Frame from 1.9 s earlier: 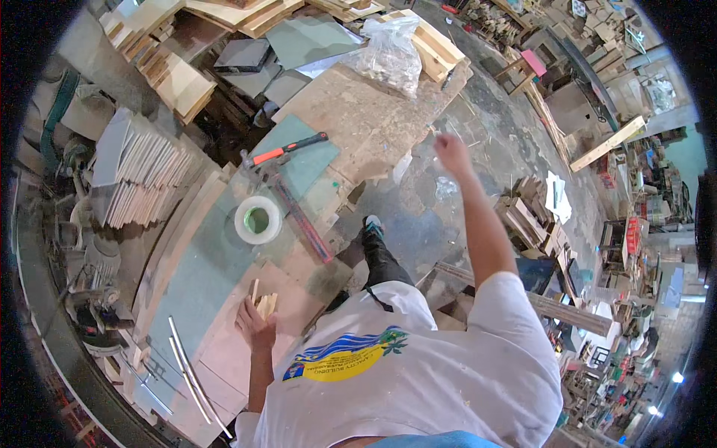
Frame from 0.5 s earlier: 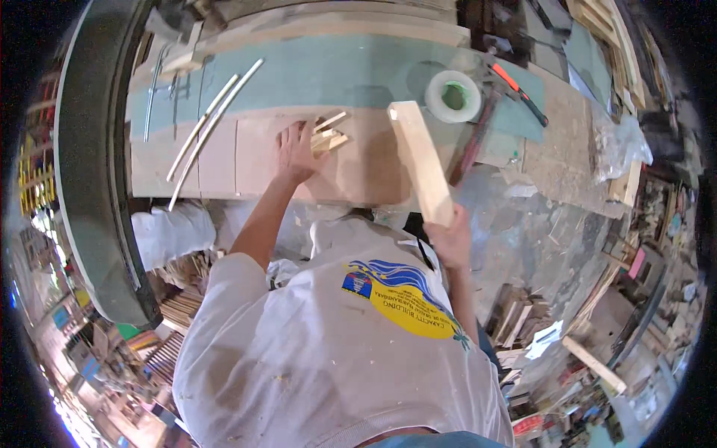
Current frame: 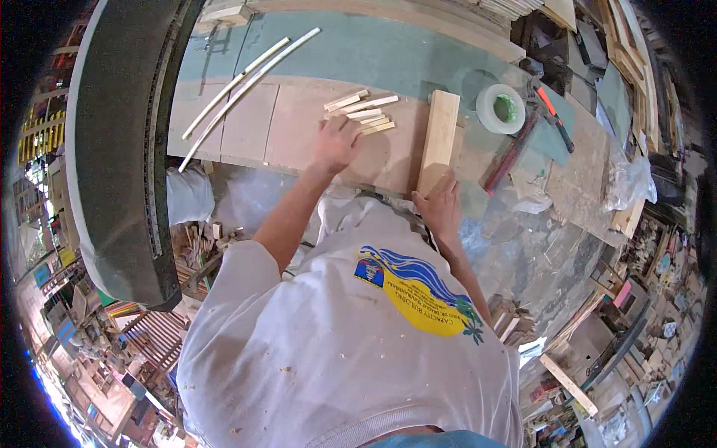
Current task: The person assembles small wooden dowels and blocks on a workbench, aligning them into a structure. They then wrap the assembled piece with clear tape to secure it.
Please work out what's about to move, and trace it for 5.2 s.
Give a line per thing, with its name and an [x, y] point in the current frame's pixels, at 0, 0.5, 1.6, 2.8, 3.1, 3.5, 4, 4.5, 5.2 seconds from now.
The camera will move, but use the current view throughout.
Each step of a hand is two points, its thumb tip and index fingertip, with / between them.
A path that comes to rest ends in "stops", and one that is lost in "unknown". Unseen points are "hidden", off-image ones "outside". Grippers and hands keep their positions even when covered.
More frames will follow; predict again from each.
bundle of short wooden sticks: [371, 122] [377, 125] [445, 180] [461, 184] [461, 185] [461, 185] [454, 183] [432, 201] [446, 217]
left hand: [359, 145]/[358, 124] [369, 142]/[364, 118] [437, 178]/[437, 164] [450, 184]/[452, 167] [449, 187]/[452, 170] [448, 184]/[451, 171] [443, 170]/[442, 163] [435, 170]/[441, 183] [443, 203]/[457, 187]
right hand: [418, 194]/[452, 172] [419, 195]/[448, 172] [449, 176]/[463, 166] [458, 186]/[467, 185] [461, 185]/[472, 185] [465, 181]/[477, 176] [445, 207]/[446, 198] [447, 208]/[445, 196] [438, 210]/[446, 194]

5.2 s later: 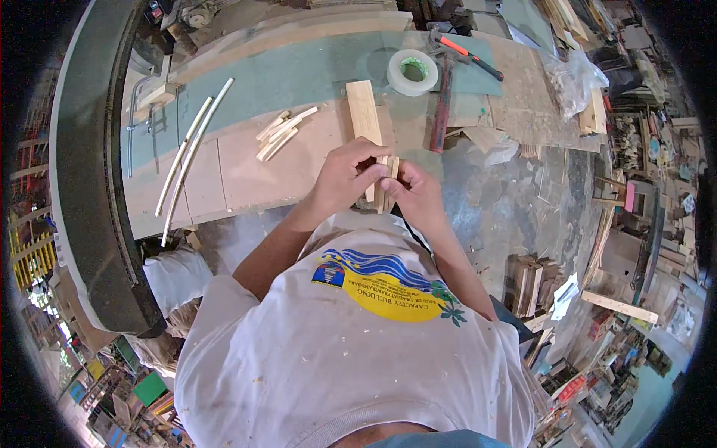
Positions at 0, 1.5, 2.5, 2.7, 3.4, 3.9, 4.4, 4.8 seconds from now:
bundle of short wooden sticks: [385, 181] [376, 160] [367, 163] stops
second bundle of short wooden sticks: [278, 142] [278, 142] [273, 140] [272, 142] [281, 153] [275, 136] [324, 134] [352, 139]
left hand: [380, 172]/[386, 152] [358, 171]/[362, 157] [290, 151]/[277, 142] [283, 153]/[272, 146] [280, 159]/[278, 147] [282, 140]/[279, 129] [328, 139]/[339, 132] [356, 145]/[363, 141]
right hand: [381, 181]/[386, 166] [392, 167]/[396, 153] [408, 180]/[409, 176] [406, 182]/[406, 178] [406, 179]/[406, 176] [407, 179]/[406, 175] [378, 169]/[379, 157] [369, 165]/[375, 149]

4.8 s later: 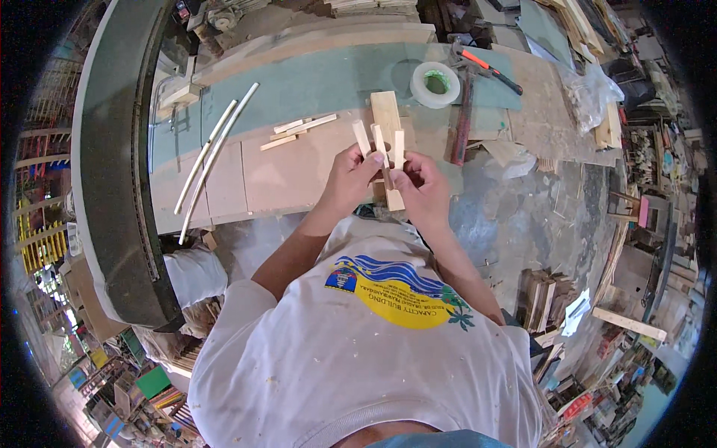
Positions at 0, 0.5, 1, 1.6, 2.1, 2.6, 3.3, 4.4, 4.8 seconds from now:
second bundle of short wooden sticks: [380, 149] [389, 154] [392, 148] [401, 159] [388, 178] [392, 176] [428, 172] [409, 167] [385, 215]
left hand: [381, 155]/[387, 152] [390, 158]/[394, 159] [391, 157]/[401, 169] [395, 165]/[404, 171] [397, 160]/[397, 148] [370, 139]/[369, 128] [373, 157]/[379, 147] [397, 183]/[399, 168] [383, 212]/[388, 216]
right hand: [392, 175]/[399, 160] [403, 171]/[407, 167] [402, 168]/[408, 160] [397, 174]/[408, 170] [392, 184]/[403, 180] [401, 178]/[401, 171] [434, 173]/[432, 168] [409, 175]/[406, 160] [411, 217]/[405, 193]

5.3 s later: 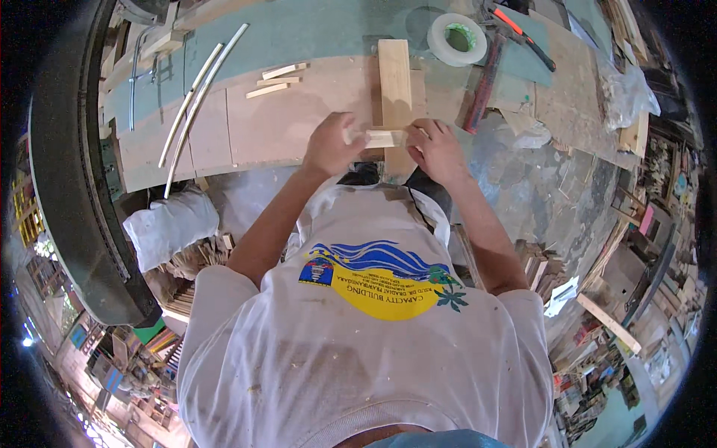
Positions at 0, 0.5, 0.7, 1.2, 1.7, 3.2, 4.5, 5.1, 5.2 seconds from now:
bundle of short wooden sticks: [382, 138] [390, 136] [390, 135] [394, 120] [398, 127] [389, 112] [396, 120] [377, 112] [373, 115]
left hand: [365, 139]/[357, 122] [381, 146]/[379, 132] [381, 147]/[382, 128] [398, 138]/[400, 106] [400, 139]/[405, 116] [392, 127]/[391, 106] [397, 132]/[399, 112] [381, 121]/[380, 111] [377, 121]/[377, 114]
right hand: [415, 150]/[410, 131] [414, 149]/[412, 133] [411, 147]/[410, 133] [400, 138]/[405, 113] [403, 137]/[403, 112] [398, 132]/[401, 107] [408, 121]/[403, 99] [396, 140]/[402, 122] [395, 142]/[401, 126]

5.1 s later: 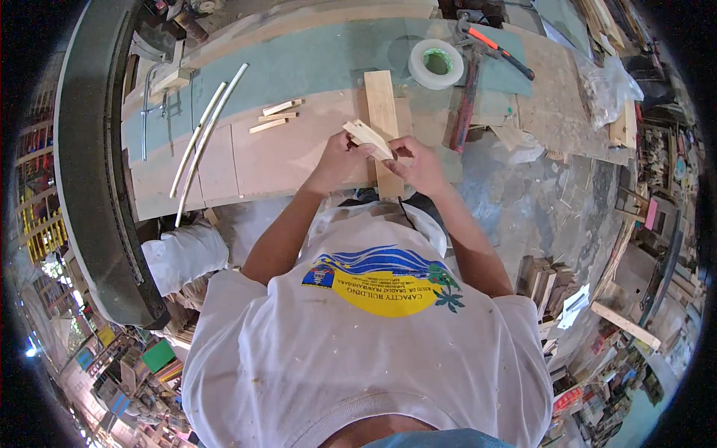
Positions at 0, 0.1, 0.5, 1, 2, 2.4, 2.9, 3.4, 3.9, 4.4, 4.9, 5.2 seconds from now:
roll of clear tape: [436, 64] [436, 64] [436, 64] [436, 64] [436, 64] [436, 62] [447, 110] [434, 205] [433, 197] [431, 192] [433, 196] [432, 201]
bundle of short wooden sticks: [369, 140] [365, 143] [380, 141] [392, 143] [390, 145] [393, 142] [391, 136] [394, 139] [394, 139] [400, 141] [412, 148] [413, 150]
left hand: [373, 147]/[371, 139] [368, 148]/[369, 141] [376, 165]/[373, 150] [378, 152]/[382, 139] [378, 154]/[379, 139] [381, 153]/[381, 141] [388, 151]/[385, 134] [436, 179]/[429, 174] [399, 140]/[397, 119] [389, 152]/[391, 134] [395, 161]/[405, 144] [398, 155]/[417, 142]
right hand: [388, 165]/[393, 147] [387, 167]/[392, 151] [407, 155]/[404, 142] [417, 156]/[418, 144] [404, 153]/[401, 127] [425, 91]/[411, 69] [441, 112]/[440, 95] [434, 195]/[436, 179] [434, 187]/[429, 190] [428, 169]/[421, 175] [429, 169]/[423, 181] [433, 176]/[426, 188]

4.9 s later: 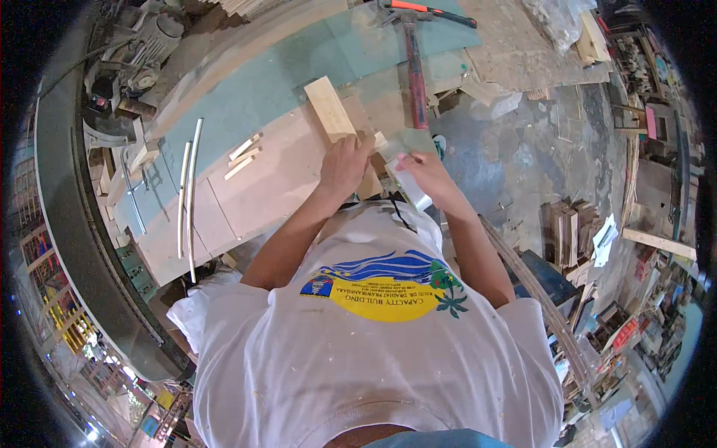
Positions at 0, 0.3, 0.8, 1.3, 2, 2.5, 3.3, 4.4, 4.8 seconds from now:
roll of clear tape: [410, 183] [412, 187] [406, 191] [405, 188] [404, 182] [409, 177] [383, 176] stops
bundle of short wooden sticks: [373, 142] [375, 144] [378, 141] [385, 152] [381, 148] [391, 146] [373, 147] [376, 147] [378, 150]
left hand: [365, 160]/[369, 140] [366, 153]/[380, 133] [367, 154]/[380, 129] [379, 169]/[382, 138] [376, 167]/[388, 141] [380, 165]/[399, 135] [363, 169]/[371, 138] [372, 163]/[360, 140] [372, 166]/[361, 144]
right hand: [399, 156]/[399, 170] [405, 162]/[404, 175] [402, 169]/[401, 182] [400, 162]/[397, 174] [399, 157]/[399, 170] [396, 159]/[397, 151] [394, 162]/[392, 138] stops

